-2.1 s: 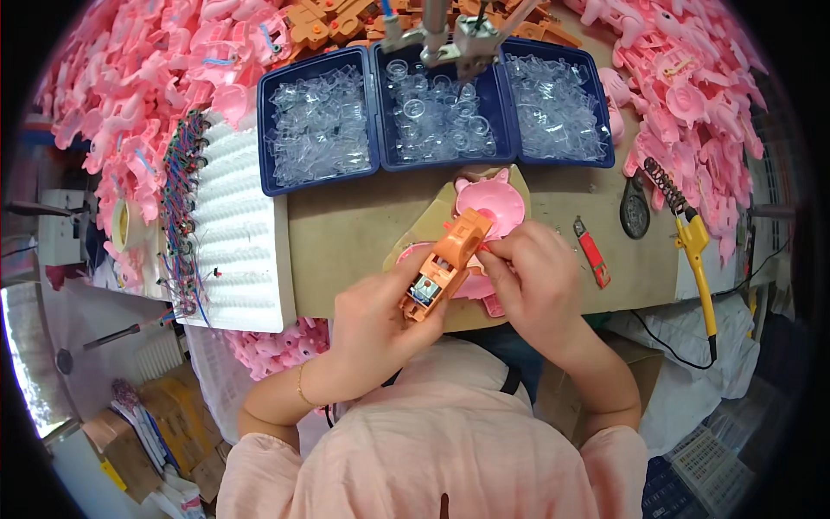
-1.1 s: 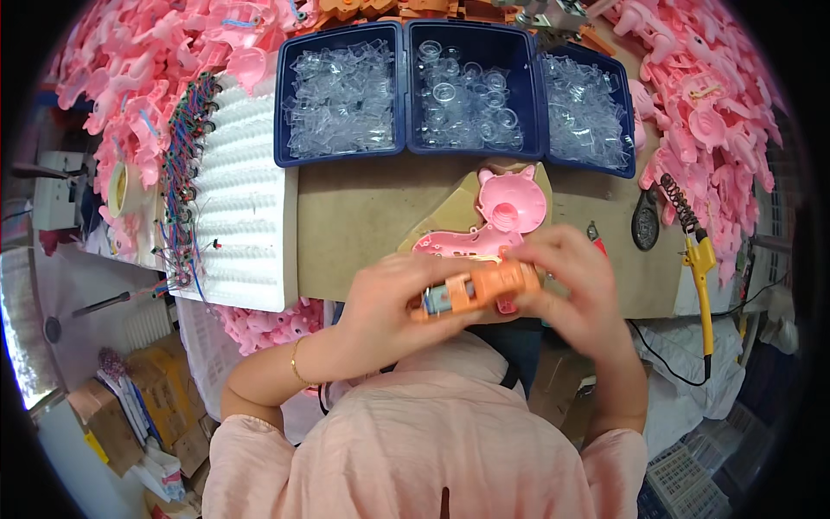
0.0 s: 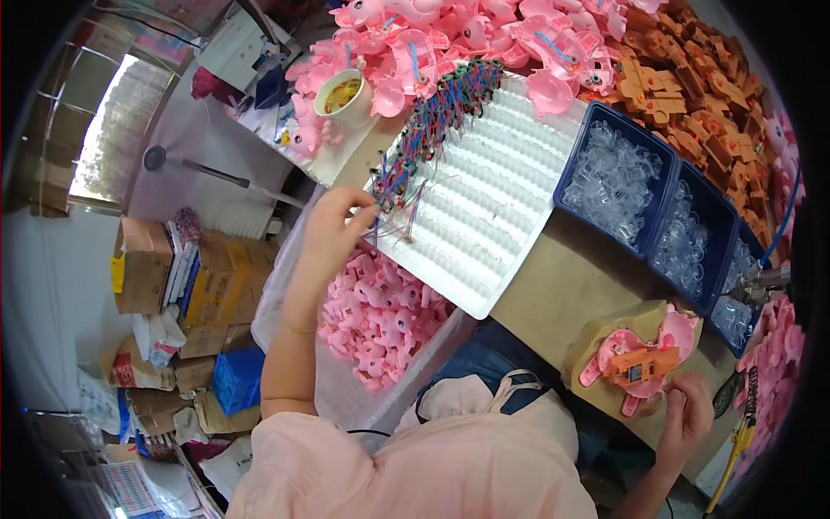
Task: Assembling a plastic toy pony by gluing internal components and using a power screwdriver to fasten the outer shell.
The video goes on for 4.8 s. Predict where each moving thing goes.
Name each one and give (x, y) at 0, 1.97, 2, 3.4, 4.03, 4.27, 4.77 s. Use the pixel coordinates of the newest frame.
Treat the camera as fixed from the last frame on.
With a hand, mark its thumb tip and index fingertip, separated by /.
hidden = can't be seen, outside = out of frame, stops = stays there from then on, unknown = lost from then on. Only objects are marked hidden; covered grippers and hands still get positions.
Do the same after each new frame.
colored wire harness with small speaker: (379, 221) (630, 306) (634, 315) (644, 352) (604, 325) (620, 345) (598, 361)
yellow soldering iron: (743, 439) (743, 439) (743, 439) (743, 439) (743, 439) (741, 440) (720, 482)
left hand: (374, 211)/(368, 207) (595, 305)/(594, 284) (599, 313)/(599, 289) (616, 350)/(628, 329) (576, 319)/(581, 311) (592, 348)/(604, 339) (573, 375)/(588, 374)
right hand: (675, 389)/(674, 383) (623, 392)/(625, 381) (632, 391)/(633, 381) (638, 366)/(646, 352) (693, 430)/(693, 420) (726, 456)/(745, 452) unknown

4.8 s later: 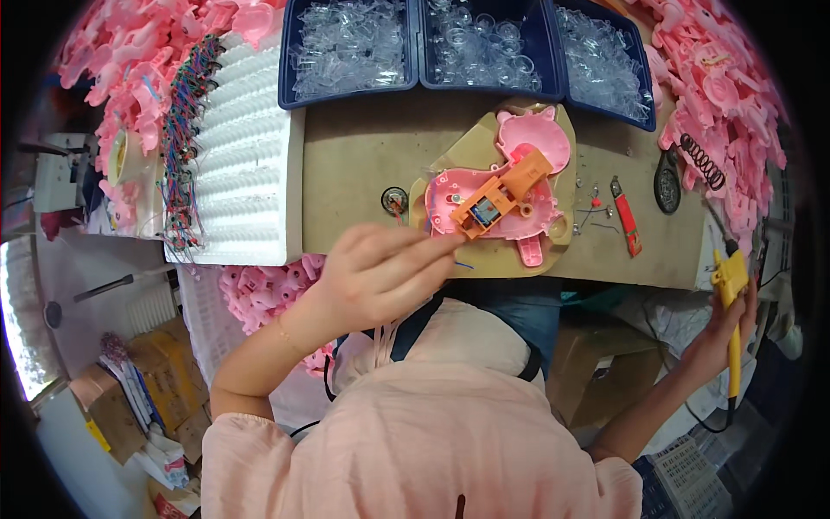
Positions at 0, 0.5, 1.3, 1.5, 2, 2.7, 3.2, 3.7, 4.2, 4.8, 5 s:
colored wire harness with small speaker: (425, 230) (432, 217) (434, 215) (433, 214) (434, 213) (433, 210) (428, 213) (440, 204) (440, 203) (438, 233) (442, 240)
yellow soldering iron: (730, 276) (683, 278) (556, 332) (555, 331) (550, 342) (567, 344) (592, 330) (589, 314) (567, 326) (617, 317) (619, 307)
left hand: (424, 260)/(435, 250) (455, 265)/(462, 249) (463, 243)/(461, 245) (463, 242)/(461, 244) (464, 243)/(463, 245) (466, 245)/(462, 246) (457, 247)/(461, 238) (472, 232)/(468, 229) (472, 234)/(468, 232) (410, 219)/(403, 200) (366, 262)/(360, 248)
right hand: (738, 291)/(747, 272) (697, 324)/(712, 273) (542, 387)/(581, 351) (539, 383)/(561, 339) (531, 384)/(552, 342) (556, 388)/(576, 338) (576, 404)/(620, 349) (578, 374)/(628, 330) (574, 377)/(570, 321) (600, 393)/(654, 342) (615, 383)/(661, 330)

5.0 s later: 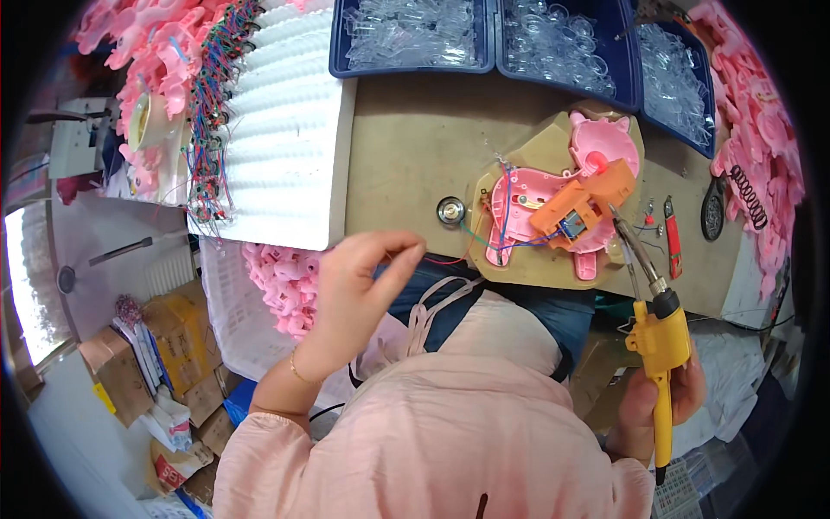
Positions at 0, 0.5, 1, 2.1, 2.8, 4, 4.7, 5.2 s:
orange plastic gearbox: (584, 205) (584, 205) (584, 205) (584, 205) (584, 205) (584, 205) (584, 205) (561, 209)
colored wire harness with small speaker: (499, 239) (500, 239) (498, 243) (500, 215) (499, 216) (499, 239) (501, 236) (515, 228)
yellow soldering iron: (661, 337) (677, 351) (684, 339) (646, 352) (627, 351) (682, 334) (711, 334) (712, 320)
left hand: (415, 252)/(410, 236) (471, 227)/(483, 213) (488, 244)/(483, 240) (533, 246)/(536, 240) (532, 253)/(537, 244) (440, 251)/(433, 238) (482, 268)/(487, 248) (538, 180)/(543, 167)
right hand: (641, 410)/(692, 366) (652, 411)/(705, 374) (658, 397)/(709, 357) (616, 424)/(674, 373) (600, 404)/(625, 345) (668, 379)/(703, 351) (696, 371)/(723, 349) (699, 353)/(720, 334)

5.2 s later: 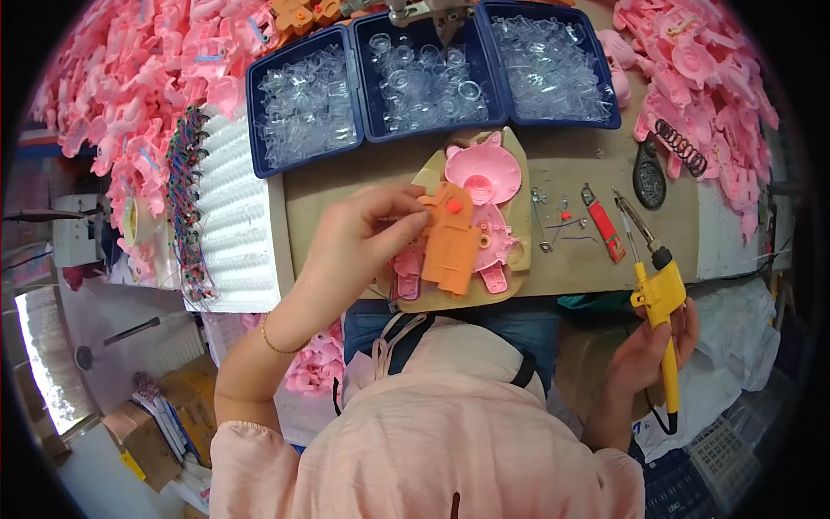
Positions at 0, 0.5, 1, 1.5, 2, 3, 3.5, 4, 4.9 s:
orange plastic gearbox: (450, 239) (442, 232) (442, 232) (442, 232) (442, 232) (442, 232) (430, 244) (495, 212) (444, 277)
colored wire harness with small speaker: (410, 266) (390, 220) (391, 223) (391, 223) (388, 225) (391, 232) (392, 235) (386, 202) (418, 220)
yellow soldering iron: (661, 292) (619, 309) (566, 328) (557, 339) (559, 333) (724, 202) (709, 203) stops
left hand: (420, 221)/(426, 208) (451, 264)/(448, 257) (453, 256)/(451, 251) (455, 257)/(450, 251) (452, 258)/(448, 252) (429, 265)/(430, 252) (403, 269)/(389, 261) (376, 221)/(383, 200) (399, 264)/(393, 247)
right hand: (665, 328)/(688, 300) (620, 375)/(662, 316) (567, 409)/(613, 344) (566, 381)/(563, 321) (556, 403)/(597, 346) (733, 225)/(745, 205) (463, 194)/(458, 179) (554, 203)/(554, 184) (446, 271)/(414, 244)

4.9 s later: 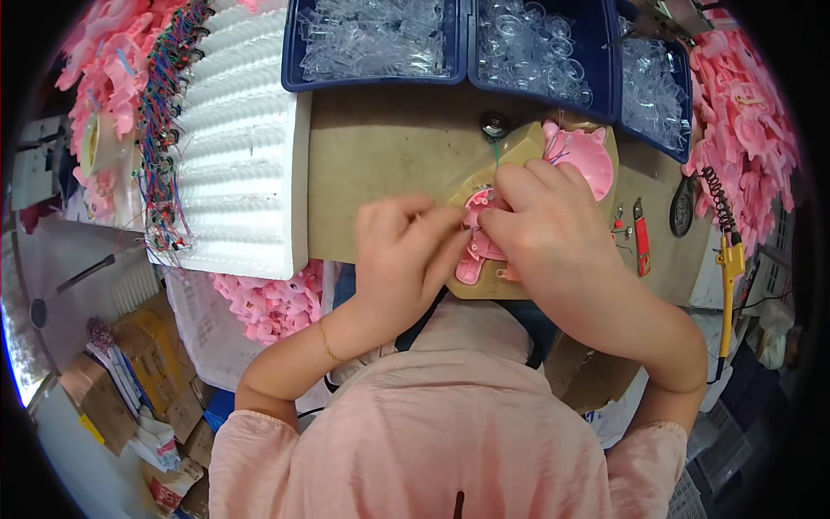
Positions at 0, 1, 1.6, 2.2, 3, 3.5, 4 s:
orange plastic gearbox: (521, 270) (550, 256) (514, 297) (513, 290) stops
colored wire harness with small speaker: (490, 192) (507, 188) (540, 179) (538, 168) (550, 203) (524, 202) (530, 196)
left hand: (454, 237)/(456, 217) (444, 263)/(462, 229) (526, 196)/(527, 181) (531, 182)/(528, 161) (534, 205)/(553, 149) (531, 192)/(532, 178) (534, 193)/(535, 175)
right hand: (512, 259)/(489, 222) (540, 204)/(529, 166) (545, 326)/(551, 319) (563, 167)/(563, 150) (582, 273)/(584, 258) (531, 237)/(528, 220) (534, 231)/(531, 217)

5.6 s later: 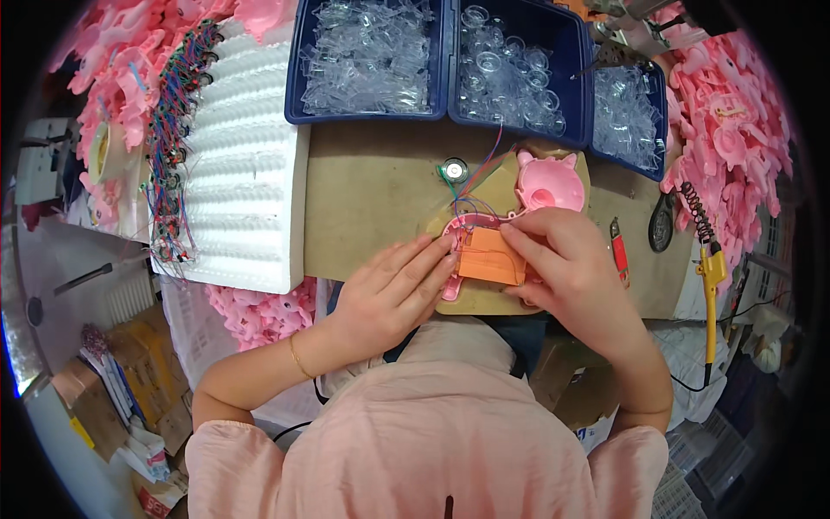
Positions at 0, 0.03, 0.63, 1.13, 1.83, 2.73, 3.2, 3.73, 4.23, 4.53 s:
colored wire harness with small speaker: (462, 195) (462, 195) (462, 195) (471, 195) (483, 212) (504, 225) (505, 222) (506, 220) (511, 218) (513, 222)
left hand: (432, 286)/(451, 258) (432, 286)/(452, 257) (489, 279)/(513, 246) (463, 217)/(449, 205) (469, 231)/(477, 210) (480, 241)/(474, 225) (484, 235)/(480, 221) (486, 230)/(479, 217) (486, 225)/(481, 216) (479, 247)/(482, 218)
right hand: (522, 289)/(510, 231) (522, 290)/(511, 232) (537, 275)/(553, 241) (514, 176)/(505, 164) (514, 193)/(491, 166) (556, 232)/(548, 207) (549, 211)/(549, 195) (545, 213)/(543, 195) (558, 229)/(562, 214) (493, 287)/(492, 273)

